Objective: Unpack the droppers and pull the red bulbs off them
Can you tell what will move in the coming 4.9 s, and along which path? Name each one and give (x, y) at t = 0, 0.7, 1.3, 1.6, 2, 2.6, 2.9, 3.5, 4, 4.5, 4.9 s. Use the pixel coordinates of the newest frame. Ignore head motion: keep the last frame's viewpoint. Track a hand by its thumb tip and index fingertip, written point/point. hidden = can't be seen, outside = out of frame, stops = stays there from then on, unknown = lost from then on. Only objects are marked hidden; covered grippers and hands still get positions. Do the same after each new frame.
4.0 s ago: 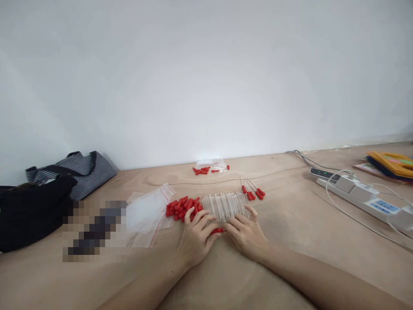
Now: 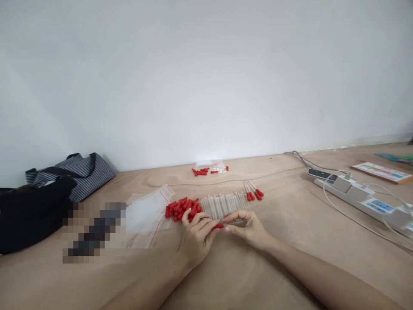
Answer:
red dropper bulb: (218, 226) (221, 232) (219, 230) (202, 219) (193, 207) hidden hidden hidden hidden hidden hidden
clear glass dropper tube: (232, 222) (230, 230) (229, 228) (238, 209) (230, 201) hidden hidden hidden hidden hidden hidden
red dropper bulb: (252, 196) (252, 196) (252, 196) (252, 196) (252, 196) (252, 196) (247, 200) (237, 208) (228, 215) (217, 227) (221, 235)
clear glass dropper tube: (248, 187) (248, 187) (248, 187) (248, 187) (248, 187) (248, 187) (246, 191) (243, 199) (239, 208) (228, 223) (231, 235)
left hand: (218, 227)/(222, 223) (220, 230)/(222, 230) (217, 229)/(220, 230) (206, 219)/(204, 215) (195, 207)/(189, 209) (194, 209)/(191, 207) (194, 210)/(192, 201) (200, 214)/(200, 210) (219, 225)/(219, 216) (218, 227)/(219, 228) (222, 234)/(220, 236)
right hand: (227, 227)/(227, 223) (234, 229)/(224, 228) (235, 228)/(219, 224) (243, 217)/(235, 212) (232, 200)/(228, 203) (221, 205)/(224, 208) (245, 187)/(245, 190) (249, 189)/(252, 191) (235, 209)/(237, 205) (229, 227)/(229, 221) (229, 233)/(230, 238)

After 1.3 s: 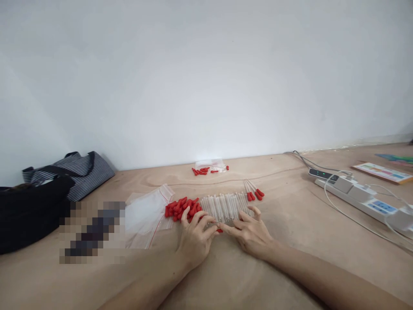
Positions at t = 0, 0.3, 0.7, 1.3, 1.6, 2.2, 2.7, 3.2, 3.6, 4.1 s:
red dropper bulb: (219, 230) (202, 219) (193, 207) hidden hidden hidden hidden hidden hidden hidden
clear glass dropper tube: (230, 228) (238, 209) (230, 201) hidden hidden hidden hidden hidden hidden hidden
red dropper bulb: (252, 196) (252, 196) (252, 196) (252, 196) (248, 200) (238, 208) (229, 216) (217, 227) (221, 236) (222, 238)
clear glass dropper tube: (248, 187) (248, 187) (248, 187) (248, 187) (246, 191) (243, 200) (240, 208) (229, 224) (231, 236) (231, 237)
left hand: (217, 230)/(220, 230) (206, 219)/(204, 216) (195, 207)/(188, 209) (193, 209)/(191, 207) (194, 210)/(192, 201) (200, 214)/(200, 210) (219, 226)/(219, 217) (219, 228)/(219, 229) (222, 235)/(220, 237) (222, 237)/(220, 240)
right hand: (236, 228)/(219, 224) (243, 217)/(235, 212) (232, 200)/(228, 203) (221, 205)/(224, 208) (246, 187)/(246, 190) (249, 189)/(252, 191) (235, 210)/(237, 205) (230, 228)/(229, 221) (229, 233)/(230, 239) (229, 237)/(225, 239)

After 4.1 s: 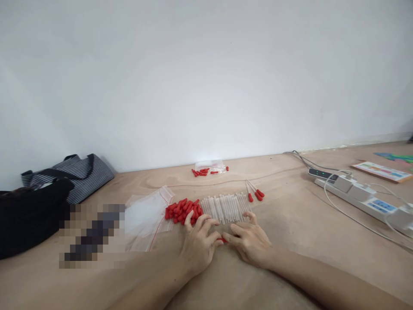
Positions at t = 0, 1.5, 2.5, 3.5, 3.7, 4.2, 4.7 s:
red dropper bulb: (223, 239) (187, 204) hidden hidden hidden hidden hidden
clear glass dropper tube: (232, 239) (212, 204) hidden hidden hidden hidden hidden
red dropper bulb: (250, 198) (250, 198) hidden (206, 221) (211, 230) (216, 232) (219, 235)
clear glass dropper tube: (248, 189) (248, 189) (246, 188) (218, 219) (221, 226) (227, 231) (228, 234)
left hand: (223, 238)/(220, 241) (187, 206)/(184, 205) (215, 245)/(223, 231) (209, 220)/(210, 224) (215, 229)/(214, 228) (219, 233)/(216, 233) (219, 233)/(217, 234)
right hand: (230, 238)/(226, 240) (213, 206)/(210, 210) (249, 194)/(254, 201) (231, 217)/(232, 205) (230, 221)/(224, 206) (223, 233)/(216, 230) (229, 234)/(220, 233)

